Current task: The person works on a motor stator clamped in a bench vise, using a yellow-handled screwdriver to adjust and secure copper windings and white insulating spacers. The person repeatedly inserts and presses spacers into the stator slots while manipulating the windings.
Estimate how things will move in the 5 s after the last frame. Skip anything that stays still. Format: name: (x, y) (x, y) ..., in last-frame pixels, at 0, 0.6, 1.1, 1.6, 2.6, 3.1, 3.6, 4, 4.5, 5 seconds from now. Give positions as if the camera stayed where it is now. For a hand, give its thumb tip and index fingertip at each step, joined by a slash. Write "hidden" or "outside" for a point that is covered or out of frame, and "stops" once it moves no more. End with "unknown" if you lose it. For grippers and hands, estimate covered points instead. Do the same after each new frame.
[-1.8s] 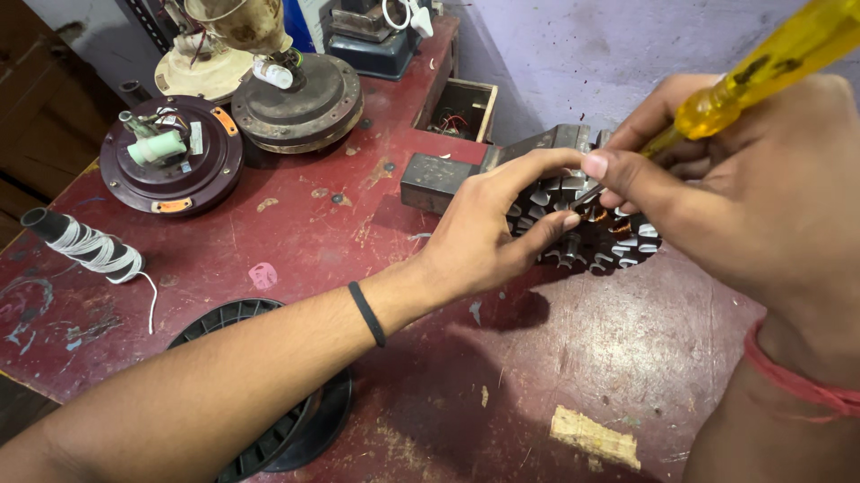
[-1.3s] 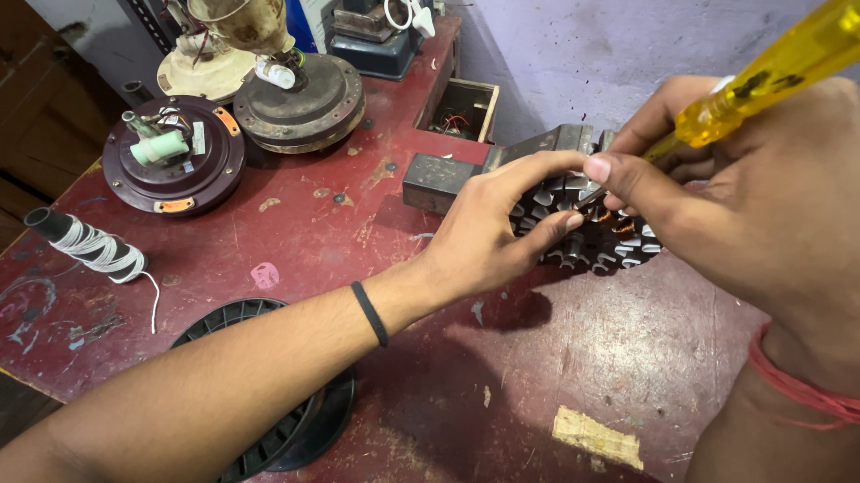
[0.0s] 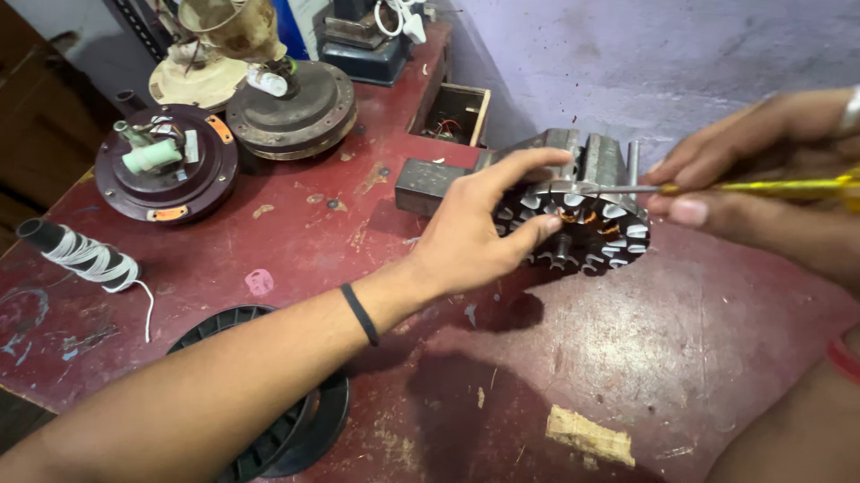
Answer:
yellow-handled screwdriver: (752, 189) (772, 193) (756, 197) (756, 193) (783, 119) (686, 101) (666, 95) (651, 94) (649, 92) (655, 113)
left hand: (556, 224)/(566, 161) (549, 228)/(557, 187) (562, 222)/(557, 190) (564, 223)/(557, 189) (565, 226)/(556, 209) (592, 275)/(552, 279) (589, 268)/(550, 278) (588, 250)/(541, 272) (574, 219)/(528, 261) (575, 218)/(536, 263)
right hand: (681, 190)/(686, 188) (663, 200)/(662, 190) (661, 212)/(662, 205) (664, 202)/(677, 194) (718, 123)/(731, 123) (695, 95)/(675, 122) (638, 108)/(636, 126) (617, 124)/(617, 141) (614, 127)/(612, 143) (626, 137)/(627, 156)

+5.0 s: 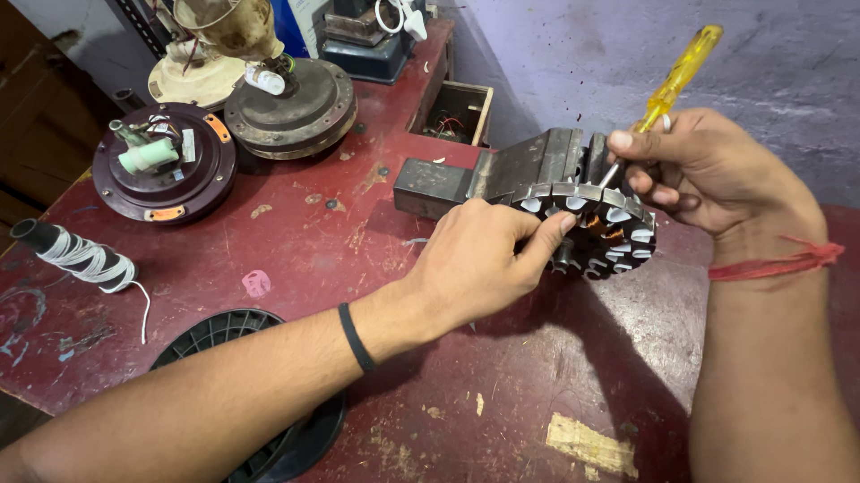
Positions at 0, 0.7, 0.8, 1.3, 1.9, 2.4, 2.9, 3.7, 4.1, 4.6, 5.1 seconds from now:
yellow-handled screwdriver: (654, 113) (661, 95) (653, 97) (640, 98) (677, 100) (660, 99) (654, 102) (817, 150) (707, 260) (680, 270) (680, 278)
left hand: (570, 220)/(531, 266) (568, 225)/(530, 262) (568, 225)/(530, 261) (569, 223)/(528, 261) (568, 243)/(528, 271) (572, 244)/(537, 264) (574, 253)/(533, 268) (557, 252)/(537, 259) (559, 297)/(536, 296) (553, 337)/(531, 327) (568, 348)/(540, 335)
right hand: (624, 137)/(626, 156) (610, 138)/(621, 152) (616, 129)/(614, 149) (607, 121)/(602, 143) (623, 126)/(626, 142) (598, 125)/(606, 134) (589, 135)/(605, 131) (777, 157)/(747, 183) (691, 304)/(706, 302) (675, 301)/(687, 308) (685, 305)/(707, 302)

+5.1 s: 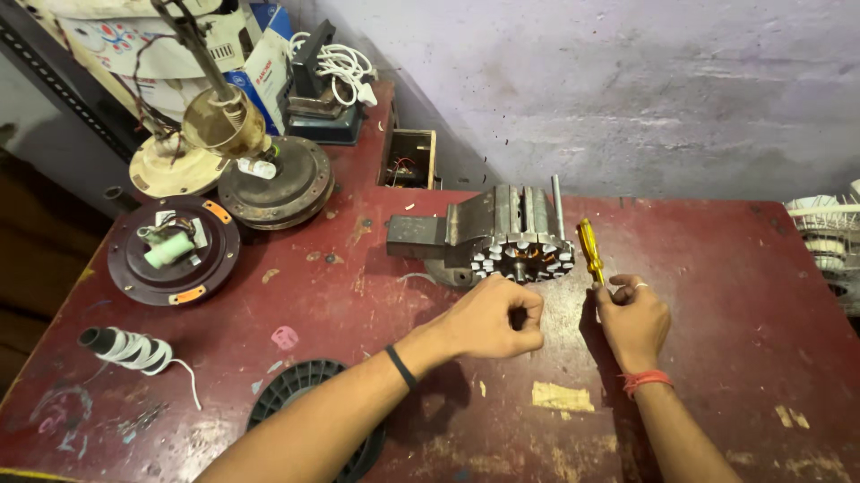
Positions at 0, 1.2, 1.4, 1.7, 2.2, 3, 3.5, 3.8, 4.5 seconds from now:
yellow-handled screwdriver: (595, 268) (610, 329) stops
left hand: (533, 337)/(516, 332) (527, 270)/(520, 274) (520, 258)/(517, 268) (519, 257)/(516, 268) (514, 259)/(510, 269) (518, 272)/(511, 282) (516, 292)/(517, 290) (523, 298)/(525, 298) (577, 470)/outside
right hand: (602, 286)/(615, 281) (543, 275)/(550, 265) (541, 265)/(561, 256) (537, 264)/(539, 240) (524, 265)/(525, 230) (527, 269)/(517, 238) (528, 270)/(523, 247) (529, 269)/(524, 243) (573, 273)/(574, 264)

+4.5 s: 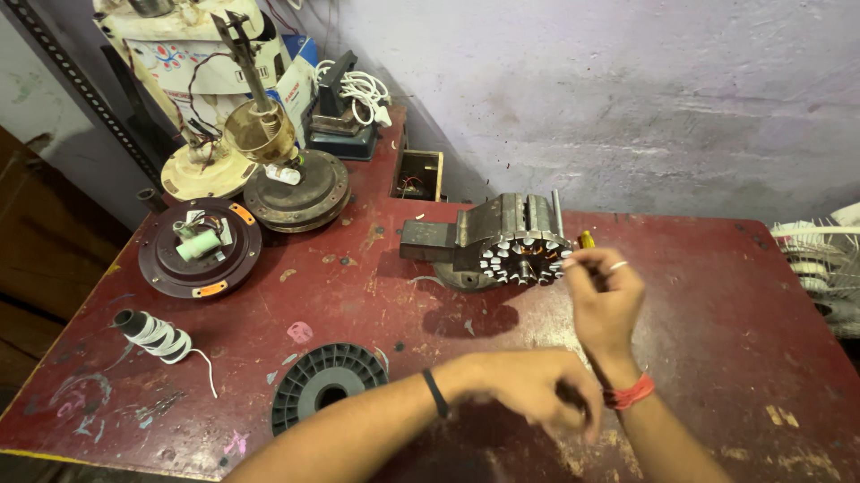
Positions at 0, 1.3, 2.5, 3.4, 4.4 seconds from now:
left hand: (573, 427)/(587, 440) (523, 274)/(529, 274) (514, 242)/(510, 237) (515, 252)/(514, 289) (539, 298)/(527, 328)
right hand: (569, 259)/(569, 253) (566, 323)/(576, 300) (531, 252)/(529, 227) (529, 251)/(523, 228) (525, 262)/(528, 234)

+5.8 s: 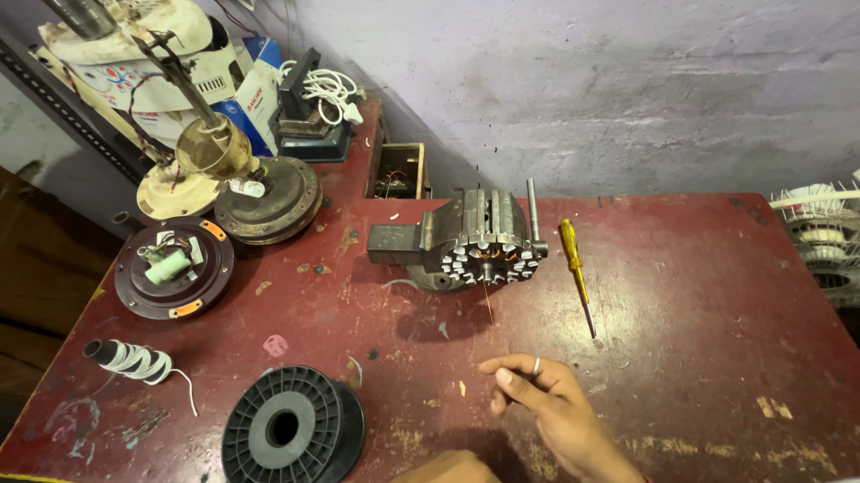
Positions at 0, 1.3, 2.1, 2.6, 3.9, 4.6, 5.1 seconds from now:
left hand: outside (449, 295)/(455, 293) (479, 325)/(487, 328) (467, 274)/(466, 290) (458, 244)/(465, 263) (482, 274)/(480, 301) (471, 279)/(490, 285)
right hand: (506, 378)/(486, 372) (473, 430)/(465, 416) (485, 275)/(478, 246) (483, 269)/(482, 258) (479, 256)/(473, 226) (485, 262)/(480, 234) (481, 254)/(474, 230)

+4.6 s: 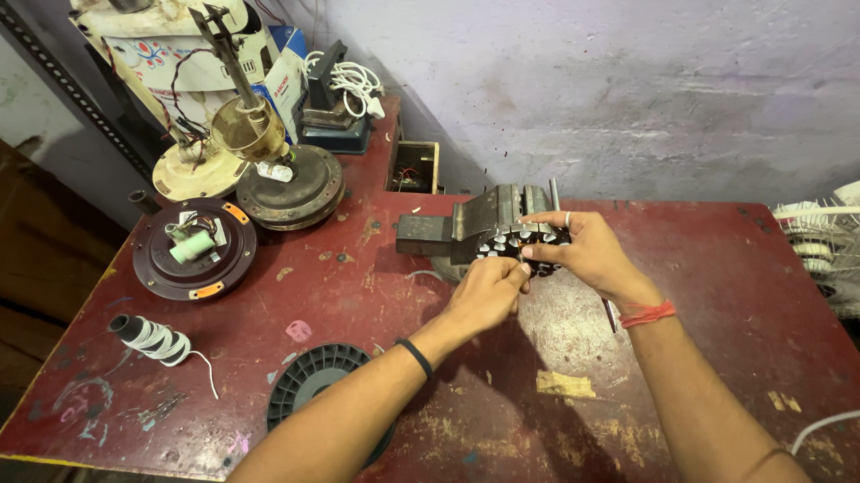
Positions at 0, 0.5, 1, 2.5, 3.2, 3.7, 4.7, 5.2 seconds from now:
yellow-handled screwdriver: (609, 313) (609, 313) (609, 313) (609, 313) (649, 286) (625, 283) (687, 254) (622, 227)
left hand: (528, 264)/(523, 291) (518, 270)/(533, 276) (523, 257)/(521, 262) (525, 321)/(503, 309) (524, 244)/(517, 225) (515, 250)/(519, 216) stops
right hand: (530, 253)/(523, 227) (529, 246)/(520, 223) (532, 252)/(523, 227) (613, 334)/(630, 319) (611, 320)/(616, 315) (602, 312)/(608, 307) (567, 231)/(558, 227) (539, 225)/(546, 228)

